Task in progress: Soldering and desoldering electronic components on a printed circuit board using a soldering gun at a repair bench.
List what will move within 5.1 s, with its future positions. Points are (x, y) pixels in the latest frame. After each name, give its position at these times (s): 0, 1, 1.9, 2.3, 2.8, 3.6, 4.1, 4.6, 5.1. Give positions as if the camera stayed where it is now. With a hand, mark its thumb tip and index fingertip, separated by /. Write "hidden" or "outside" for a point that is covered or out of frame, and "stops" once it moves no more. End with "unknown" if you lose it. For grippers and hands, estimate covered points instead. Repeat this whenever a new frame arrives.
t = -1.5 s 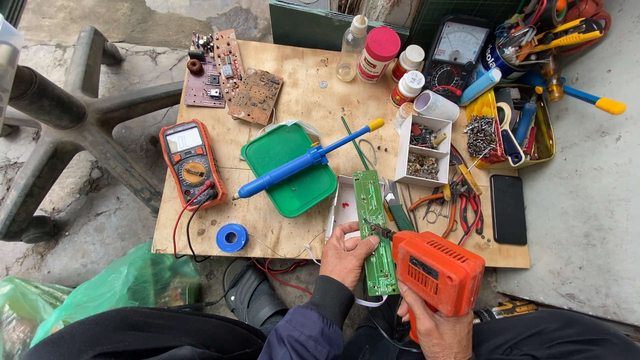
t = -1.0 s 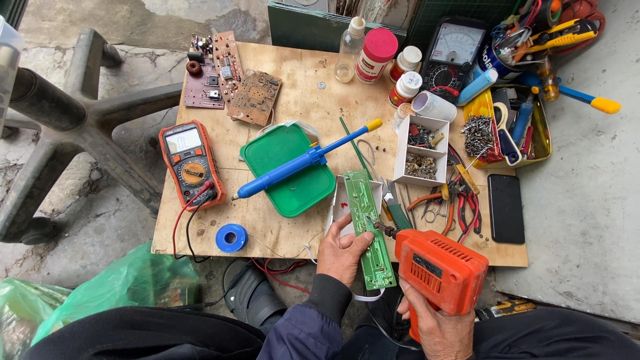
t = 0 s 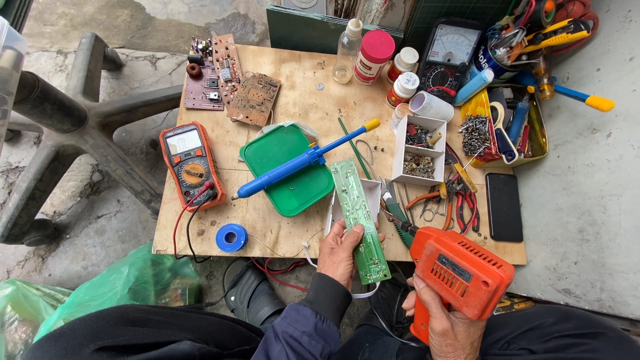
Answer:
long green and tan circuit board: (360, 222) (357, 207) (353, 210) (351, 210) (353, 210) stops
orange soldering gun: (461, 271) (447, 275) (446, 273) (440, 276) stops
left hand: (361, 227)/(361, 218) (370, 236)/(364, 221) (365, 237)/(357, 220) (366, 237)/(357, 222) (368, 238)/(361, 220) stops
right hand: (419, 277)/(425, 268) (408, 287)/(411, 278) (409, 283)/(411, 272) (404, 287)/(407, 278) (401, 289)/(405, 283) (401, 287)/(404, 286) (401, 288)/(405, 281) stops

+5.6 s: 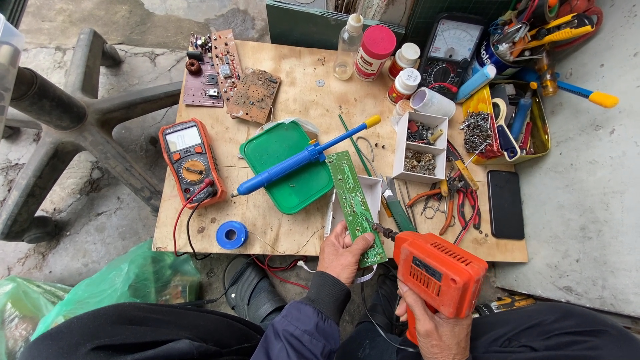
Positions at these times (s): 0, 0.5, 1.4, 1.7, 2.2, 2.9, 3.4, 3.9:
orange soldering gun: (440, 273) (439, 273) (482, 187) (490, 218) (445, 264) (436, 268) stops
right hand: (403, 285)/(407, 277) (403, 285)/(404, 282) (449, 195)/(443, 206) (455, 223)/(453, 222) (413, 279)/(409, 275) (404, 282)/(403, 281) stops

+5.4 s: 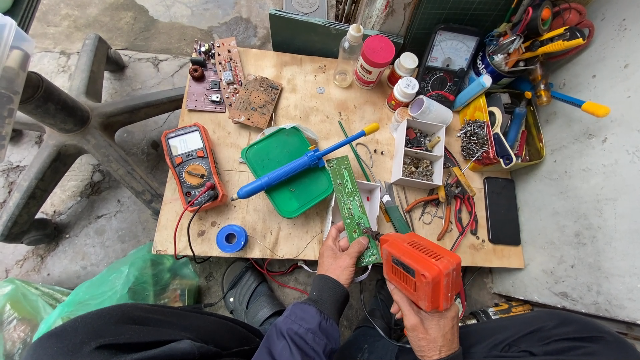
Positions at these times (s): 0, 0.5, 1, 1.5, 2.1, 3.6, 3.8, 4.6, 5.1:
long green and tan circuit board: (354, 211) (355, 212) (355, 212) (356, 213) (358, 214) (351, 208) (352, 206) (357, 197) (355, 182)
orange soldering gun: (420, 270) (422, 271) (425, 271) (427, 269) (426, 270) (484, 194) (481, 191) (498, 244) (485, 254)
left hand: (365, 239)/(353, 224) (366, 239)/(356, 226) (367, 239)/(356, 228) (367, 239)/(358, 226) (369, 240)/(359, 229) (364, 237)/(356, 224) (373, 253)/(342, 218) (370, 251)/(357, 218) (364, 246)/(363, 225)
right hand: (390, 288)/(394, 291) (391, 295)/(396, 285) (393, 288)/(396, 289) (395, 286)/(399, 278) (393, 285)/(394, 286) (451, 202)/(446, 208) (449, 198)/(445, 207) (459, 244)/(446, 253) (449, 255)/(443, 253)

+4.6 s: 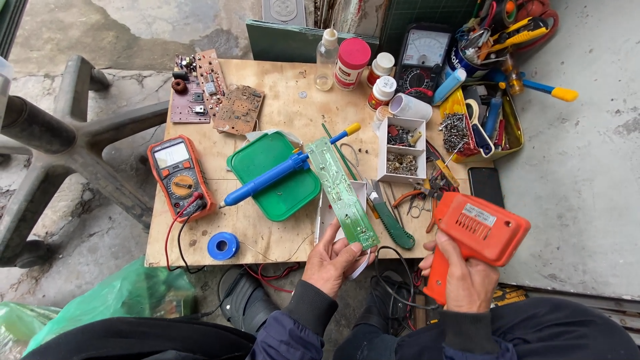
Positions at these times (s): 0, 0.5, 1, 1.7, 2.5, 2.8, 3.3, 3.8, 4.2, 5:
long green and tan circuit board: (342, 195) (339, 180) (361, 285) (352, 271) (341, 275) (343, 271) (346, 276) stops
orange soldering gun: (478, 230) (467, 241) (468, 240) (466, 240) (465, 240) (471, 243) (484, 269) (423, 267) (418, 261) (414, 263)
left hand: (358, 247)/(345, 216) (352, 242)/(349, 222) (344, 233)/(338, 229) (343, 232)/(321, 210) (319, 219)/(354, 219) (336, 225)/(337, 222) (344, 232)/(340, 224) (348, 232)/(345, 229) stops
right hand: (442, 233)/(431, 243) (433, 245)/(428, 243) (435, 243)/(430, 243) (433, 244)/(430, 241) (433, 242)/(428, 242) (436, 245)/(433, 244) (432, 273)/(450, 249) (390, 280)/(393, 271) (387, 275)/(387, 277) (384, 278)/(394, 255)

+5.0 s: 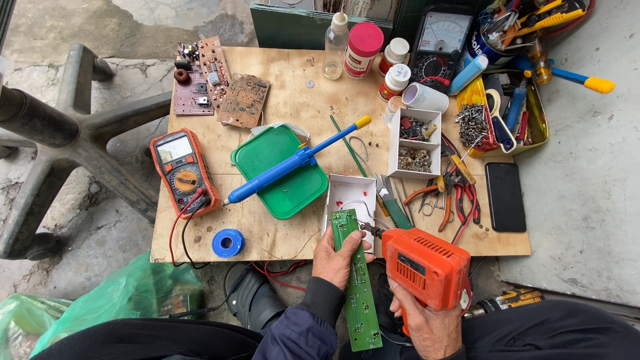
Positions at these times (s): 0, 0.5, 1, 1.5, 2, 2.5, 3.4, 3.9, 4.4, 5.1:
long green and tan circuit board: (356, 279) (357, 279) (356, 279) (360, 280) (361, 273) (364, 271) (361, 248) (368, 248) (372, 248) (366, 261)
orange soldering gun: (425, 267) (425, 268) (426, 266) (426, 267) (436, 268) (464, 272) (483, 270) (486, 271) stops
left hand: (359, 233)/(356, 229) (360, 233)/(357, 227) (361, 232)/(356, 226) (362, 232)/(356, 226) (360, 226)/(361, 224) (339, 221)/(357, 218) (324, 219)/(336, 199) (358, 220)/(350, 203) (367, 252)/(344, 199) (368, 227)/(355, 210)
right hand: (392, 283)/(403, 257) (392, 284)/(397, 273) (391, 282)/(400, 263) (391, 282)/(395, 269) (400, 279)/(402, 272) (424, 276)/(419, 280) (444, 269)/(450, 256) (447, 269)/(441, 264) (451, 269)/(443, 265) (451, 268)/(450, 258)

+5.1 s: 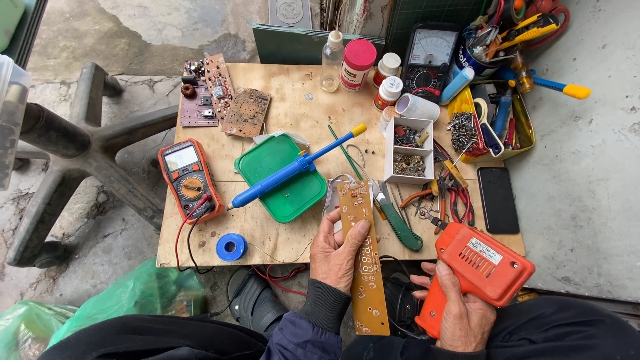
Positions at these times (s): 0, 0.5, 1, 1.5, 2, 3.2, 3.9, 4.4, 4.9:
long green and tan circuit board: (364, 258) (363, 255) (369, 249) (371, 250) (370, 249) (366, 244) (356, 233) (364, 242) (362, 239)
orange soldering gun: (480, 265) (478, 264) (479, 263) (478, 263) (477, 263) (453, 264) (444, 267) (442, 273) (428, 254)
left hand: (364, 225)/(352, 211) (360, 224)/(352, 209) (351, 227)/(348, 207) (353, 227)/(351, 208) (351, 226)/(350, 208) (349, 223)/(348, 207) (336, 217)/(333, 202) (348, 223)/(345, 210) (356, 235)/(358, 233)
right hand: (444, 263)/(444, 254) (442, 262)/(441, 254) (443, 262)/(444, 252) (441, 262)/(443, 253) (440, 262)/(445, 250) (414, 271)/(413, 264) (402, 283)/(404, 275) (396, 286)/(396, 280) (383, 265)/(383, 249)

